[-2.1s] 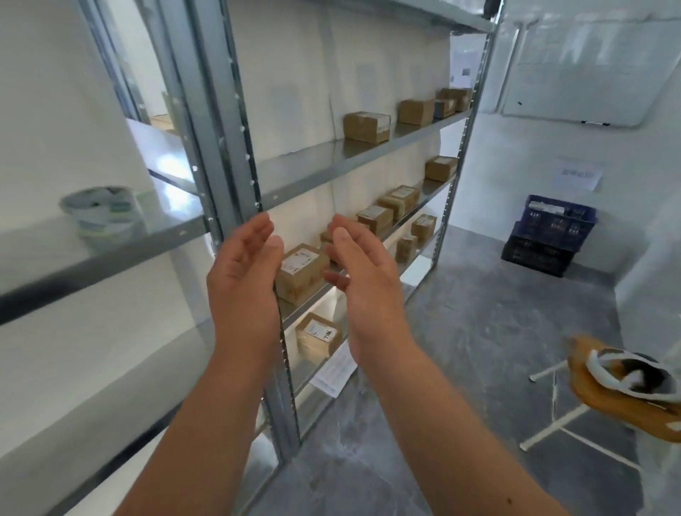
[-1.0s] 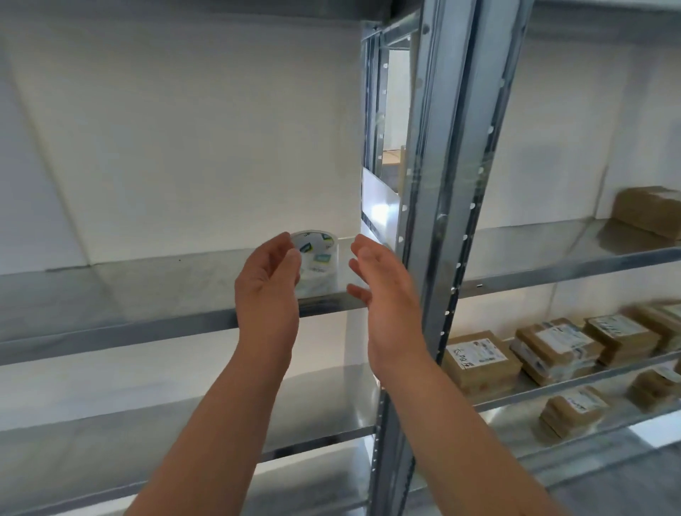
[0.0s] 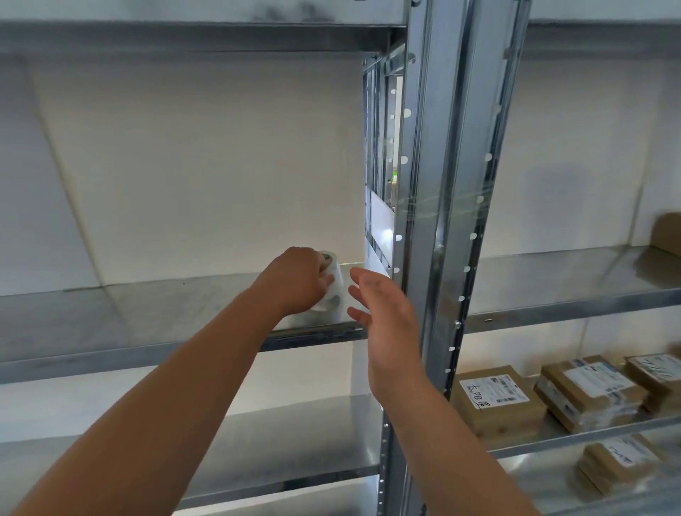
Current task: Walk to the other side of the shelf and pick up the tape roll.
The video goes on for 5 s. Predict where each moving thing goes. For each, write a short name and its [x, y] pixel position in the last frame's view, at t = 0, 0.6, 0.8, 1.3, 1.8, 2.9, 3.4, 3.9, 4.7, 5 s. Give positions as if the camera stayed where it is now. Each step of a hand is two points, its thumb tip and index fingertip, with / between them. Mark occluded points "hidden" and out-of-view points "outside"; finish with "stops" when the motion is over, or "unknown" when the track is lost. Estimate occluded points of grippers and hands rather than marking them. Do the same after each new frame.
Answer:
clear tape roll with printed core: [330, 281] [304, 306] [275, 327] [86, 389] outside hidden hidden hidden hidden hidden
left hand: [328, 272]/[317, 285] [279, 284]/[299, 288] [239, 297]/[267, 306] outside/[52, 373] unknown
right hand: [363, 275]/[350, 271] [338, 263]/[295, 280] [304, 278]/[261, 305] [112, 319]/[54, 369] outside unknown

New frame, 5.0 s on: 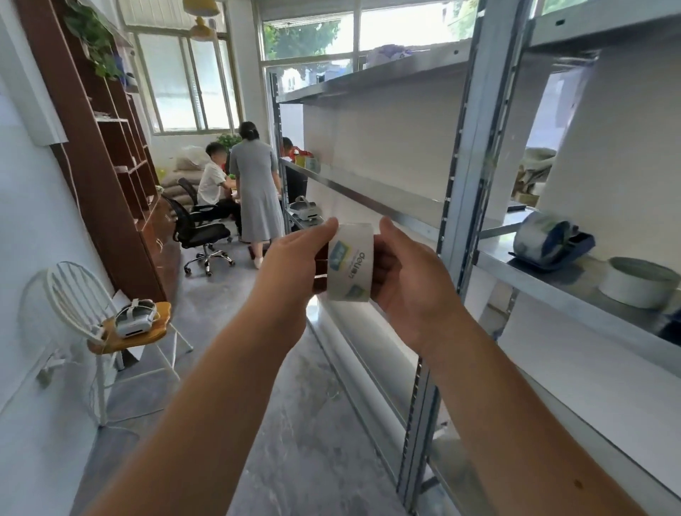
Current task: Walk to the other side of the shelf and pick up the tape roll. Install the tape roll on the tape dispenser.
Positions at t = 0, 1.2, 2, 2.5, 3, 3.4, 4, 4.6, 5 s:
clear tape roll with printed core: [350, 262] outside outside outside outside outside outside outside outside
blue tape dispenser: [674, 326] [674, 326] outside outside outside outside outside outside outside
left hand: [331, 226]/[346, 243] outside outside outside outside outside outside outside outside
right hand: [387, 224]/[353, 239] outside outside outside outside outside outside outside outside

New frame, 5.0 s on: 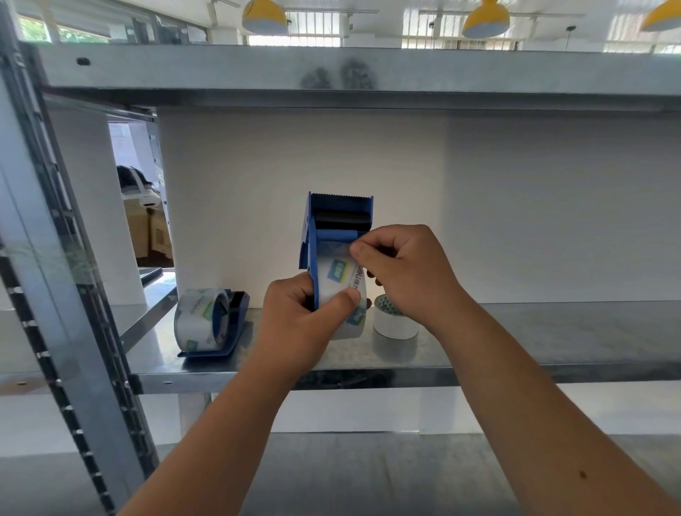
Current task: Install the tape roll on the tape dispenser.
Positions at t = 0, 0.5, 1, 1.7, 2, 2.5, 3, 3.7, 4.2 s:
clear tape roll with printed core: [340, 285] [352, 316] [355, 330] [350, 330] [340, 325] [322, 301] [320, 291] [350, 297] [355, 300]
blue tape dispenser: [336, 234] [347, 271] [358, 283] [345, 282] [341, 273] [329, 251] [338, 247] [359, 322] [358, 328]
left hand: [357, 286]/[356, 289] [368, 330]/[363, 316] [356, 344]/[354, 329] [338, 331]/[355, 324] [319, 332]/[351, 311] [301, 302]/[348, 281] [296, 292]/[345, 266] [336, 280]/[348, 279] [340, 271]/[357, 294]
right hand: [358, 246]/[349, 254] [373, 231]/[364, 244] [384, 217]/[388, 234] [367, 193]/[363, 204] [368, 221]/[367, 226] [376, 293]/[357, 279] [373, 278]/[358, 283] [375, 307]/[362, 310] [366, 308]/[349, 326]

